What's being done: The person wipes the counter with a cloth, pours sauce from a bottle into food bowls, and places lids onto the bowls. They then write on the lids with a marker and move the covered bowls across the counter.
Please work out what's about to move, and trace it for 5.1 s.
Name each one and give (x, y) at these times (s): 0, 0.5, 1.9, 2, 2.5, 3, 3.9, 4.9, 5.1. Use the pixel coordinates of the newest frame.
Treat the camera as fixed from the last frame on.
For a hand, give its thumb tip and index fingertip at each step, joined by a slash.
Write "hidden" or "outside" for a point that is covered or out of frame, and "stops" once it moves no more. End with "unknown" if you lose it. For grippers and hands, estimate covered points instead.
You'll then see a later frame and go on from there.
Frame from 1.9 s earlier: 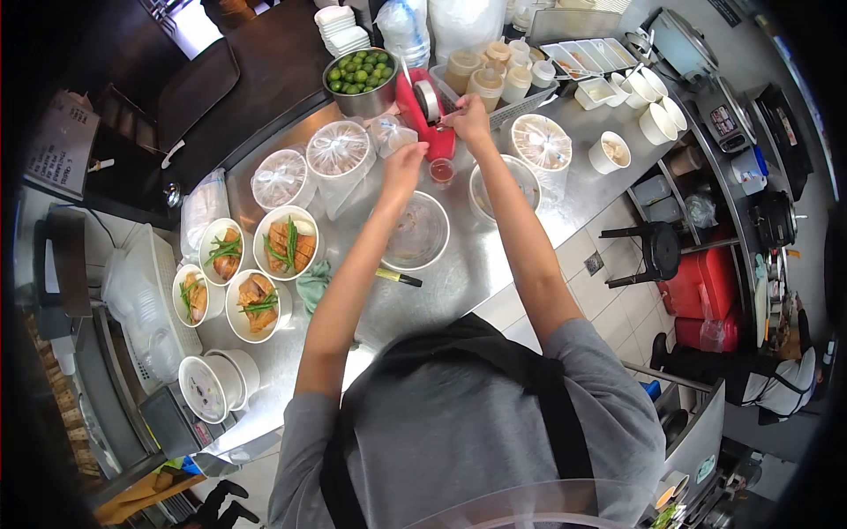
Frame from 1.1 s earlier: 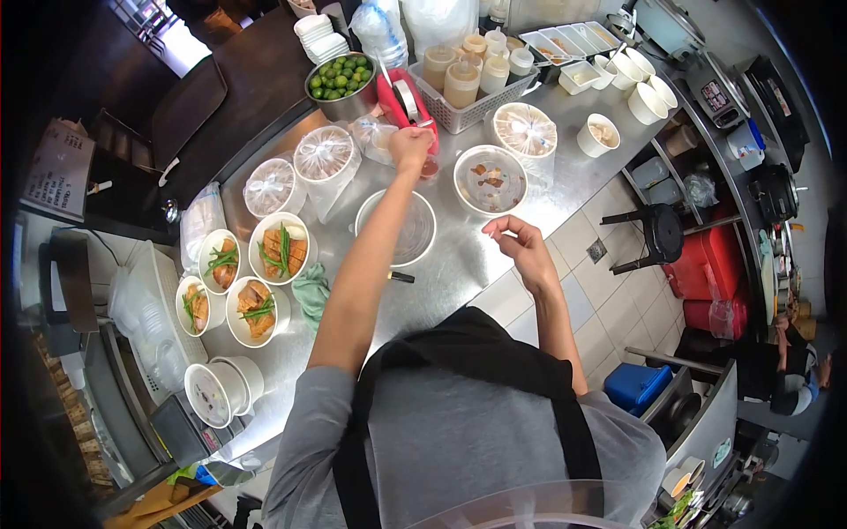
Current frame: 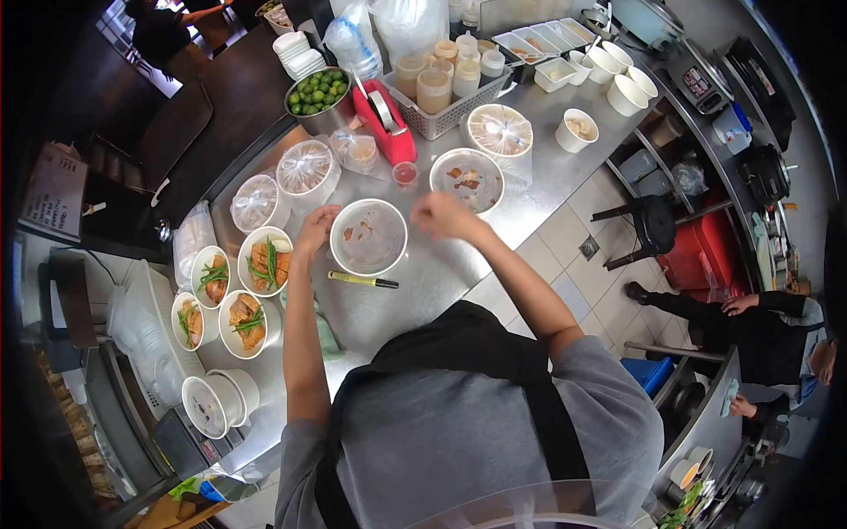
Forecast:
yellow marker pen: (360, 279) (360, 279) (360, 279) (360, 279) (360, 279) (365, 285) (553, 147) (478, 175) (479, 173)
black marker cap: (386, 284) (386, 284) (386, 284) (386, 284) (386, 284) (373, 316) (410, 197) (422, 213) (422, 213)
left hand: (335, 215)/(339, 209) (384, 136)/(401, 144) (422, 190)/(404, 194) (421, 194)/(401, 195) (428, 250)/(420, 232) (325, 311)/(317, 303) (438, 208)/(423, 205) (452, 208)/(441, 216) (452, 209)/(437, 218)
right hand: (422, 219)/(421, 222) (395, 126)/(407, 108) (499, 190)/(492, 193) (493, 194)/(488, 191) (435, 271)/(437, 267) (361, 300)/(360, 288) (553, 144)/(543, 141) (458, 184)/(470, 182) (459, 180)/(472, 182)

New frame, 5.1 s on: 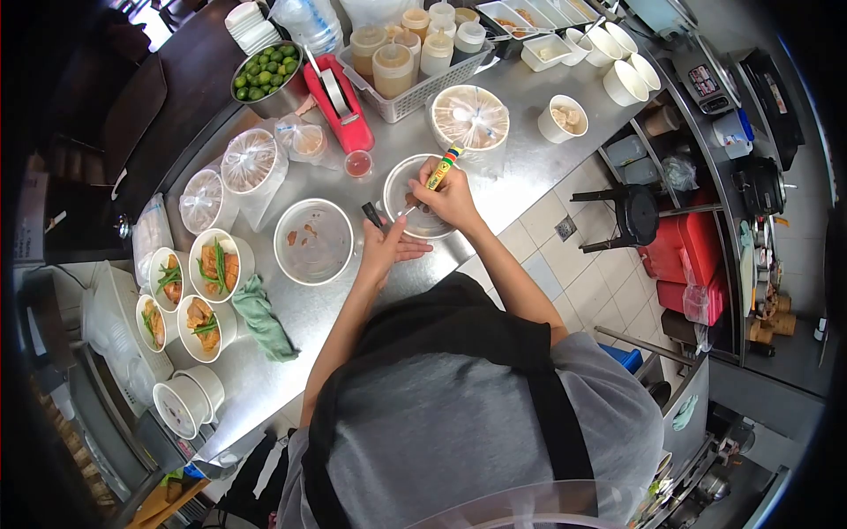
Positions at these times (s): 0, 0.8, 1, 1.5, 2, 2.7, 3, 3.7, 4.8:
yellow marker pen: (437, 175) (439, 172) (445, 167) (449, 164) (449, 163) (451, 162) (455, 159) (455, 159) (467, 149)
black marker cap: (372, 216) (372, 215) (372, 214) (372, 214) (371, 213) (371, 214) (371, 214) (371, 214) (274, 261)
right hand: (412, 184)/(427, 186) (416, 180)/(429, 184) (419, 178)/(433, 182) (425, 176)/(437, 180) (424, 175)/(436, 177) (428, 176)/(438, 174) (430, 172)/(441, 173) (435, 169)/(444, 169) (431, 153)/(445, 157)

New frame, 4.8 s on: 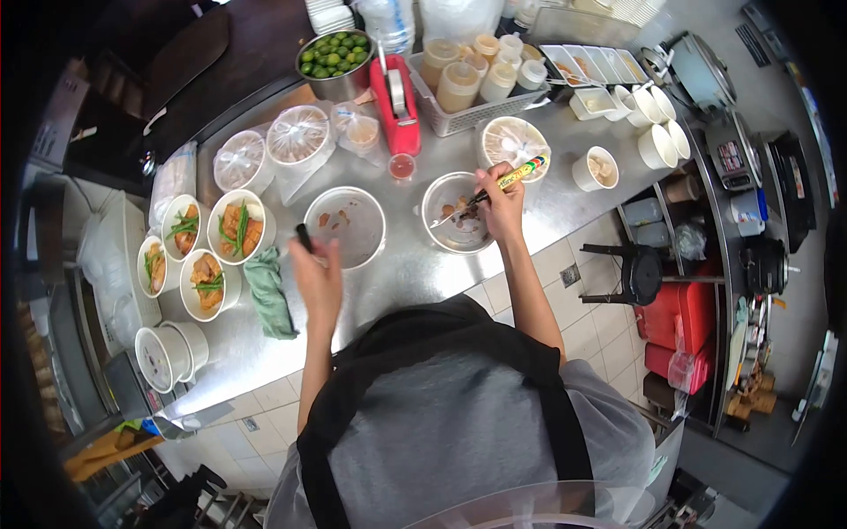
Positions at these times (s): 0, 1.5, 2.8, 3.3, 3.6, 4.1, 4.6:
yellow marker pen: (511, 177) (340, 226) (345, 218) (348, 212) stops
black marker cap: (303, 237) (306, 274) stops
left hand: (331, 241)/(309, 241) (339, 273)/(322, 274) stops
right hand: (480, 173)/(491, 180) (323, 247)/(337, 245) (329, 236)/(341, 234) (331, 233)/(345, 230) (331, 235)/(345, 231) (334, 230)/(346, 227) (334, 229)/(347, 226)

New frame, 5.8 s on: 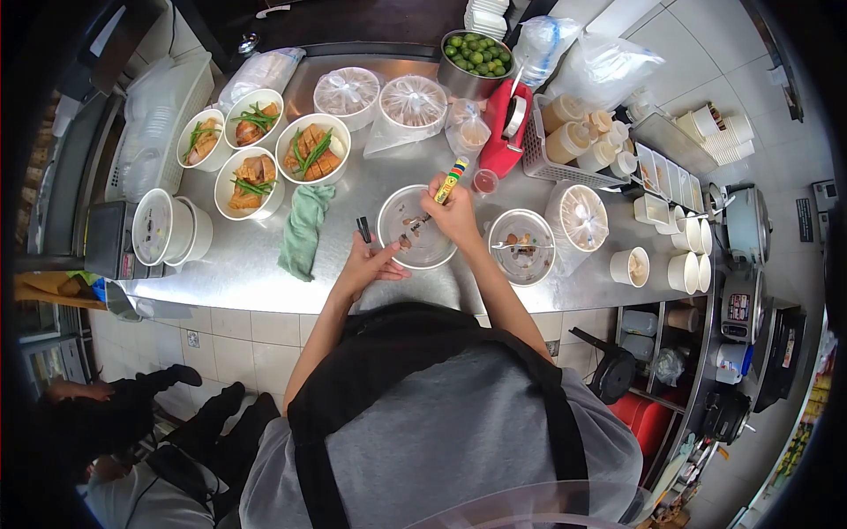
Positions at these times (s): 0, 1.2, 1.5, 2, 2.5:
yellow marker pen: (446, 188) (445, 222) (495, 242) (537, 300) (516, 272)
black marker cap: (364, 229) (410, 247) (451, 263) (523, 327) (516, 303)
white paper food bowl with clear lid: (521, 246) (521, 246) (521, 246) (521, 246) (448, 239)
left hand: (396, 243)/(375, 239) (417, 259)/(405, 244) (458, 273)/(442, 263) (384, 231)/(378, 234) (389, 264)/(387, 262)
right hand: (423, 196)/(434, 197) (450, 195)/(479, 174) (518, 218)/(531, 203) (540, 267)/(532, 276) (495, 239)/(494, 246)

